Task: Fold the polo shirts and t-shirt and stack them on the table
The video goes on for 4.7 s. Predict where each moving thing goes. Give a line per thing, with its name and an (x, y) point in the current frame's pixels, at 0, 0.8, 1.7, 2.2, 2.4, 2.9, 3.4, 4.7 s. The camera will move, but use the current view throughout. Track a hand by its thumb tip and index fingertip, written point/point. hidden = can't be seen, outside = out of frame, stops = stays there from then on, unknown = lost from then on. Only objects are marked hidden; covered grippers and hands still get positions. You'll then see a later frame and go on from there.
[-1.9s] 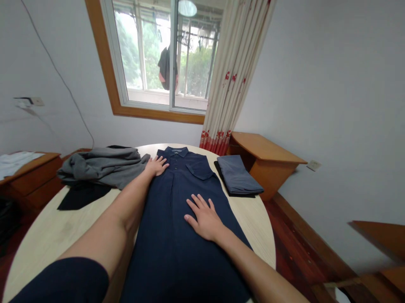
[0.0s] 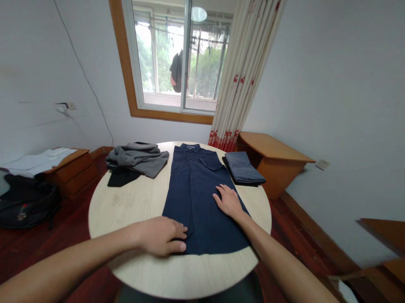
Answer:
navy polo shirt: (196, 187) (198, 188) (194, 186) (193, 183) (193, 183) (191, 182) stops
left hand: (187, 248)/(192, 239) (203, 224)/(210, 211) (207, 226)/(210, 223) (208, 232)/(207, 229) (212, 230)/(206, 229) (210, 237)/(205, 234) (208, 218)/(209, 218) (187, 192)/(189, 186)
right hand: (215, 194)/(216, 187) (231, 206)/(231, 204) (214, 164)/(213, 165) (211, 157)/(211, 157) (206, 153)/(206, 153) (195, 158)/(196, 154) (192, 158)/(196, 154) (207, 218)/(200, 198)

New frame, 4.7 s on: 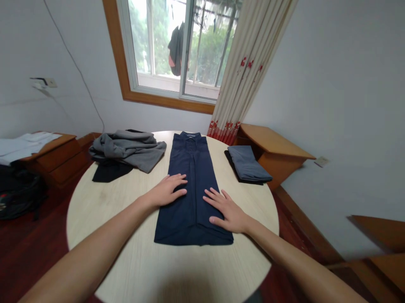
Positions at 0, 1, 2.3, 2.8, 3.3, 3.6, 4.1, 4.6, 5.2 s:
navy polo shirt: (192, 177) (192, 179) (192, 179) (194, 182) (193, 200) stops
left hand: (187, 191)/(189, 183) (158, 197)/(175, 191) (173, 173)/(167, 168) (173, 200)/(169, 195) (173, 184)/(163, 186) (174, 169)/(165, 171) (172, 164)/(169, 160) (180, 177)/(175, 166) (184, 222)/(188, 201)
right hand: (209, 221)/(202, 198) (220, 192)/(211, 186) (214, 177)/(215, 175) (217, 201)/(220, 200) (216, 194)/(215, 189) (209, 169)/(211, 166) (210, 169)/(212, 161) (199, 173)/(202, 165) (202, 204)/(202, 188)

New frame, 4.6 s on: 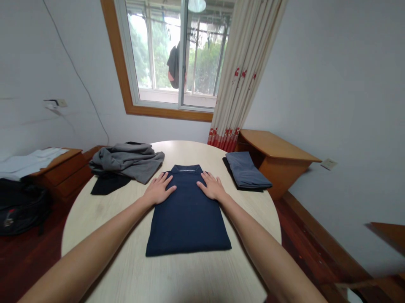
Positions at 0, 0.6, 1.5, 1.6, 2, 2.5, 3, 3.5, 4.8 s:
navy polo shirt: (188, 208) (188, 208) (188, 207) (187, 200) (185, 183) (185, 187) (185, 191) (186, 191) (184, 194)
left hand: (176, 187)/(172, 176) (179, 235)/(183, 212) (155, 221)/(166, 222) (158, 203)/(165, 204) (165, 184)/(161, 177) (161, 201)/(158, 195) (163, 203)/(156, 200) (169, 175)/(163, 177) (176, 188)/(168, 178)
right hand: (196, 182)/(200, 174) (197, 215)/(198, 198) (224, 217)/(214, 219) (220, 202)/(214, 201) (205, 181)/(206, 175) (212, 192)/(215, 188) (210, 194)/(218, 197) (203, 174)/(204, 173) (192, 185)/(196, 177)

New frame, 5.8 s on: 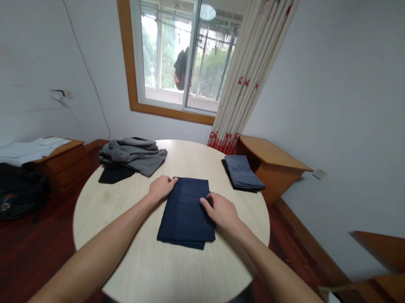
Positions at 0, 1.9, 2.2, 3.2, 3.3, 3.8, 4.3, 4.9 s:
navy polo shirt: (188, 210) (239, 167) (244, 167) stops
gray printed t-shirt: (134, 156) (134, 156) (134, 156) (134, 156) (134, 156) (137, 154) (163, 167) (176, 175)
left hand: (177, 178)/(171, 186) (179, 178)/(179, 184) (180, 181)/(180, 188) (159, 169)/(157, 161) (155, 173)/(150, 159) (160, 168)/(163, 169) (182, 195)/(180, 173) (166, 183)/(163, 167)
right hand: (201, 200)/(206, 202) (221, 159)/(225, 155) (190, 178)/(195, 173) (193, 182)/(195, 177) (193, 182)/(194, 178) (191, 181)/(192, 171) (195, 174)/(194, 179) (200, 173)/(199, 176)

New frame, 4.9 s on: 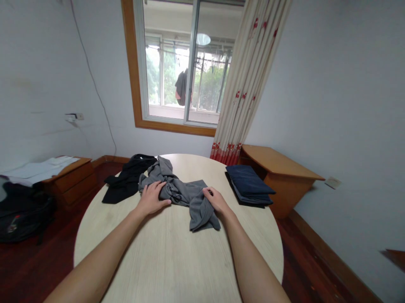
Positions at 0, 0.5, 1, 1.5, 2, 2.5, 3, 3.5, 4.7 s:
gray printed t-shirt: (179, 192) (174, 209) (184, 208) (166, 230) (166, 233) (166, 233) (167, 233) (178, 227) (176, 231)
left hand: (169, 200)/(165, 183) (163, 199)/(169, 187) (158, 187)/(155, 176) (168, 191)/(169, 186) (162, 185)/(164, 188) (164, 187)/(158, 182) (163, 184)/(162, 183) unknown
right hand: (203, 189)/(202, 191) (187, 220)/(181, 216) (188, 202)/(186, 198) (193, 195)/(192, 191) (190, 198)/(188, 193) (192, 201)/(190, 185) (195, 195)/(197, 186) (233, 179)/(239, 177) (200, 200)/(198, 195)

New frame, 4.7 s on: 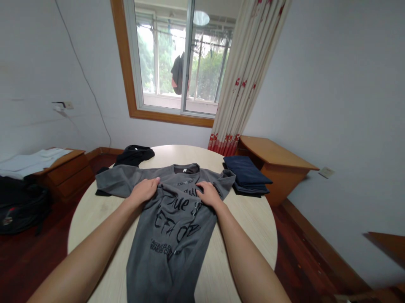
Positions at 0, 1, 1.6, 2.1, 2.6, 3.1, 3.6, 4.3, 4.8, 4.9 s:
gray printed t-shirt: (173, 221) (172, 224) (173, 223) (180, 216) (187, 195) (185, 198) (187, 199) (186, 207) stops
left hand: (160, 180)/(159, 187) (157, 183)/(154, 175) (149, 181)/(147, 177) (145, 147)/(145, 146) (172, 172)/(171, 164) (134, 219)/(132, 208) (172, 221)/(177, 212) (80, 283)/(85, 276) (151, 240)/(152, 232) (168, 225)/(169, 215)
right hand: (197, 191)/(195, 185) (207, 183)/(208, 180) (216, 184)/(215, 180) (243, 155)/(242, 149) (205, 177)/(206, 168) (224, 226)/(212, 221) (222, 241)/(216, 238) (282, 261)/(278, 257) (211, 226)/(205, 216) (193, 218)/(190, 205)

